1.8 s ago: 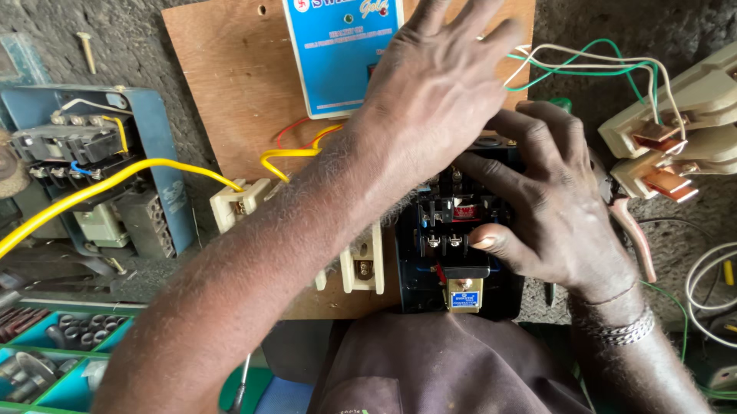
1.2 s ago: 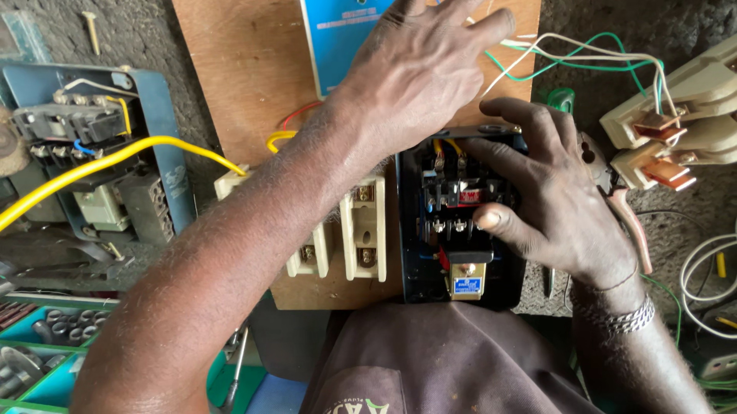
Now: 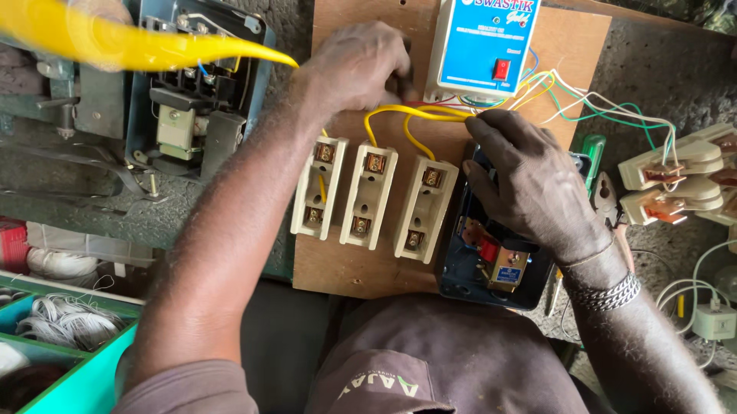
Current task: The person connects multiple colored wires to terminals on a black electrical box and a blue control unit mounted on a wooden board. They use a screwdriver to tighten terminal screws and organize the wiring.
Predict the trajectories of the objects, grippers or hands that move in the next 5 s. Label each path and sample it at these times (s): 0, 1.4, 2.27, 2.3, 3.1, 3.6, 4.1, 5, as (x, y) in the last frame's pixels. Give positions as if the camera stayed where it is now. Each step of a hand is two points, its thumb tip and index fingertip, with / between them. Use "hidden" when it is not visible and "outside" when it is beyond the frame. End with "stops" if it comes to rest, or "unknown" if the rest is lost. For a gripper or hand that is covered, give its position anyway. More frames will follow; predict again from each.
short thick yellow wire: (409, 110) (429, 113) (445, 114) (445, 113) (389, 93) (399, 96) (409, 100) hidden
left hand: (400, 101)/(394, 67) (401, 94)/(404, 94) (404, 106)/(415, 40) (405, 106)/(416, 39) (478, 103)/(461, 109) (510, 102)/(497, 91) (517, 102)/(499, 100) (515, 98)/(482, 113)
right hand: (470, 170)/(471, 120) (453, 172)/(462, 161) (538, 140)/(534, 127) (541, 142)/(540, 127) (504, 219)/(525, 154) (503, 230)/(502, 140) (504, 228)/(497, 159) (503, 217)/(502, 151)

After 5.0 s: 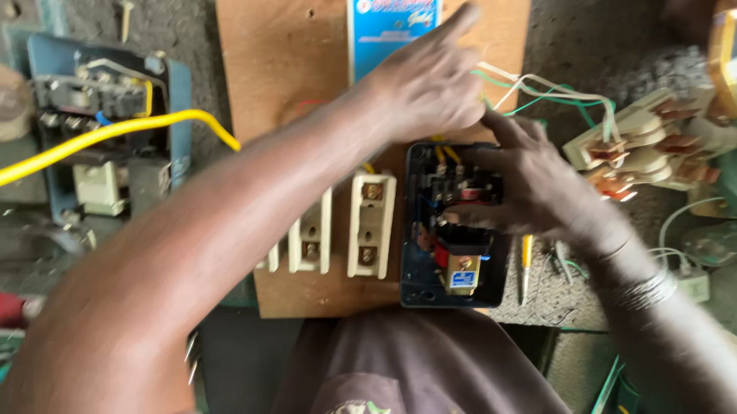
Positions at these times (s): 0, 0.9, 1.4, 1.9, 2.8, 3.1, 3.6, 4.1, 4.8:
long thick yellow wire: (132, 124) (132, 124) (132, 124) (132, 124) (132, 124) (109, 127) (335, 117) (347, 151) (312, 117)
short thick yellow wire: hidden hidden (319, 115) (355, 111) (347, 111) (318, 119) stops
left hand: (453, 91)/(421, 112) (426, 120)/(410, 117) (467, 98)/(462, 104) (331, 112)/(322, 107) (341, 155)/(328, 129) (107, 186)/(99, 137) (409, 129)/(393, 129) (380, 151)/(367, 132) (398, 234)/(399, 209)
right hand: (454, 218)/(444, 150) (443, 231)/(448, 153) (473, 197)/(488, 147) (461, 171)/(438, 124) (382, 167)/(402, 154) (491, 112)/(487, 73) (574, 118)/(503, 126) (468, 182)/(455, 221) (423, 240)/(427, 269)

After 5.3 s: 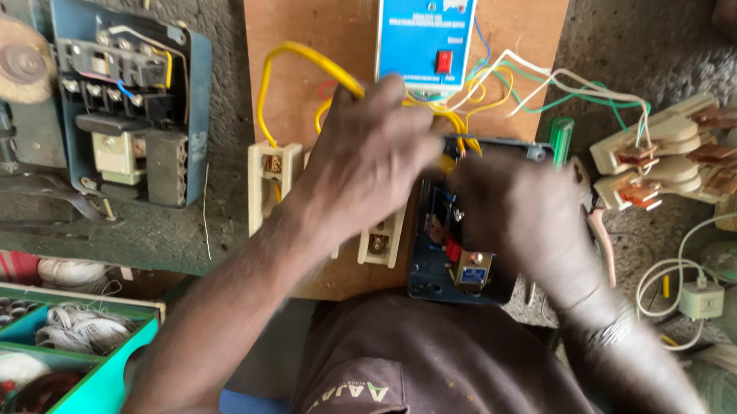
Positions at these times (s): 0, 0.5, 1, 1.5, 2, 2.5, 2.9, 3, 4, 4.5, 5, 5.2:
long thick yellow wire: (346, 80) (350, 69) (344, 73) (336, 35) (354, 56) (358, 58) (343, 73) (335, 82) (252, 110) (254, 102) (256, 93) (361, 31)
left hand: (419, 150)/(414, 156) (428, 106)/(433, 106) (422, 102)/(424, 113) (455, 97)/(455, 87) (426, 102)/(420, 120) (436, 110)/(426, 119) (429, 101)/(422, 103) (420, 98)/(425, 90) unknown
right hand: (454, 171)/(477, 187) (462, 110)/(482, 118) (499, 115)/(492, 107) (498, 117)/(489, 132) (491, 98)/(474, 111) (482, 111)/(468, 123) (469, 113)/(473, 132) (471, 115)/(452, 108) (468, 119)/(470, 106) unknown

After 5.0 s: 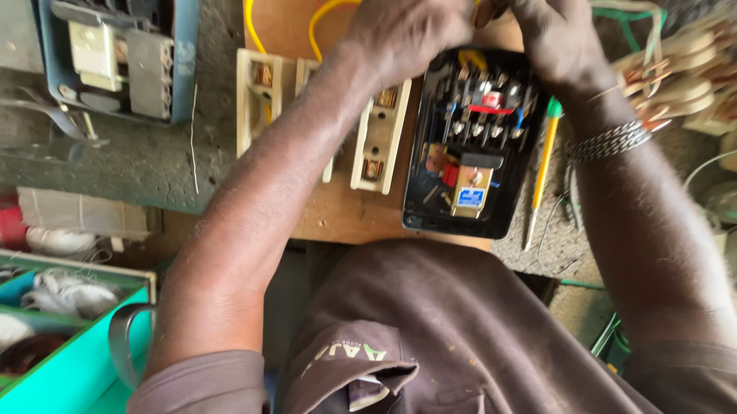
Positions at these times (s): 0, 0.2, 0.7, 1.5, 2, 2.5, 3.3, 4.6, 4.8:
long thick yellow wire: (251, 29) outside outside outside (380, 29) (396, 31) (402, 33) (255, 28) (252, 25)
left hand: (463, 14)/(449, 37) (461, 19)/(445, 42) (422, 42)/(442, 54) (435, 42)/(443, 39) (379, 21)/(367, 19) (374, 13)/(386, 21) (396, 25)/(392, 31) (440, 36)/(414, 50) (432, 41)/(403, 57)
right hand: outside/(482, 5) outside/(498, 4) (496, 83)/(493, 68) (495, 95)/(487, 68) (486, 98)/(483, 71) (486, 92)/(485, 66) (513, 67)/(487, 62) (533, 50)/(493, 73) (529, 46)/(492, 71)

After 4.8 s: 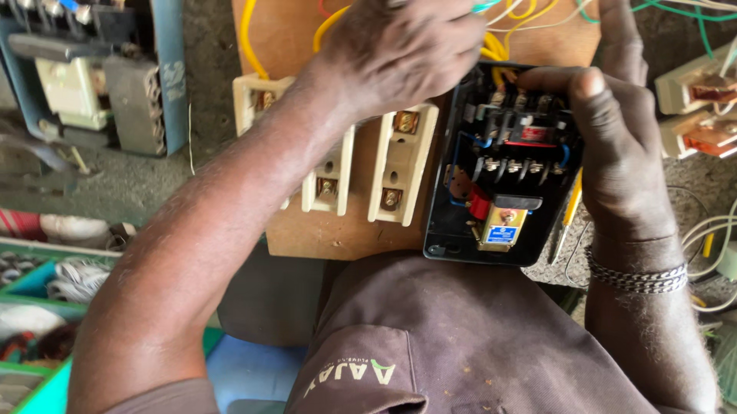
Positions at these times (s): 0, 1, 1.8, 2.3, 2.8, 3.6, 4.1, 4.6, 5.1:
long thick yellow wire: (246, 40) outside outside outside outside outside (371, 20) (391, 28) (397, 23)
left hand: (456, 39)/(422, 58) (480, 25)/(507, 10) (476, 35)/(445, 50) (466, 16)/(463, 28) (497, 36)/(465, 54) (472, 12)/(479, 19) (342, 4)/(337, 12) (361, 24)/(347, 48) (518, 77)/(495, 67)
right hand: (587, 80)/(530, 87) (553, 93)/(521, 92) (530, 92)/(541, 86) (537, 87)/(548, 83) (557, 78)/(565, 73) (571, 103)/(537, 81) (564, 102)/(541, 86) (583, 99)/(570, 86) (577, 75)/(580, 76)

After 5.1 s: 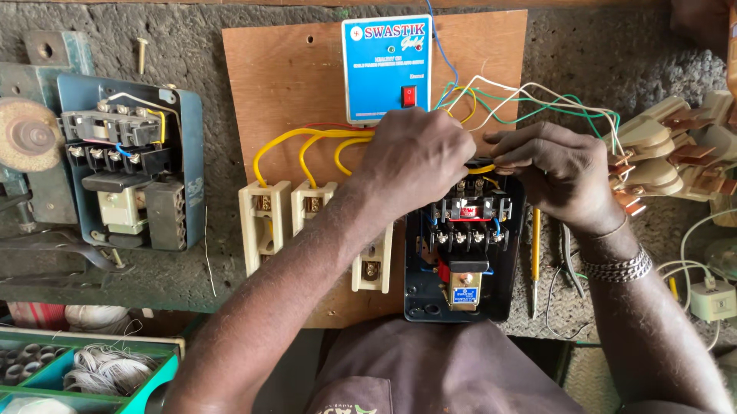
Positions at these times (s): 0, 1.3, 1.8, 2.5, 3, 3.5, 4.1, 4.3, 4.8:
long thick yellow wire: (363, 135) (365, 134) (360, 131) (361, 134) (362, 136) (348, 136) (364, 136) (369, 136) (371, 137)
yellow screwdriver with green handle: (537, 228) (537, 228) (537, 228) (533, 219) (534, 221) (553, 231) (644, 273) (635, 260) (646, 268)
left hand: (465, 163)/(444, 158) (470, 164)/(461, 156) (483, 150)/(455, 158) (495, 165)/(465, 171) (494, 165)/(480, 174) (480, 160)/(481, 174) (505, 159)/(493, 173) (503, 166)/(498, 177) (503, 169)/(505, 179)
right hand: (506, 161)/(505, 163) (427, 251)/(477, 182) (535, 202)/(526, 164) (520, 186)/(550, 132) (525, 179)/(550, 126) (544, 192)/(588, 135) (692, 320)/outside (686, 353)/(733, 328) outside

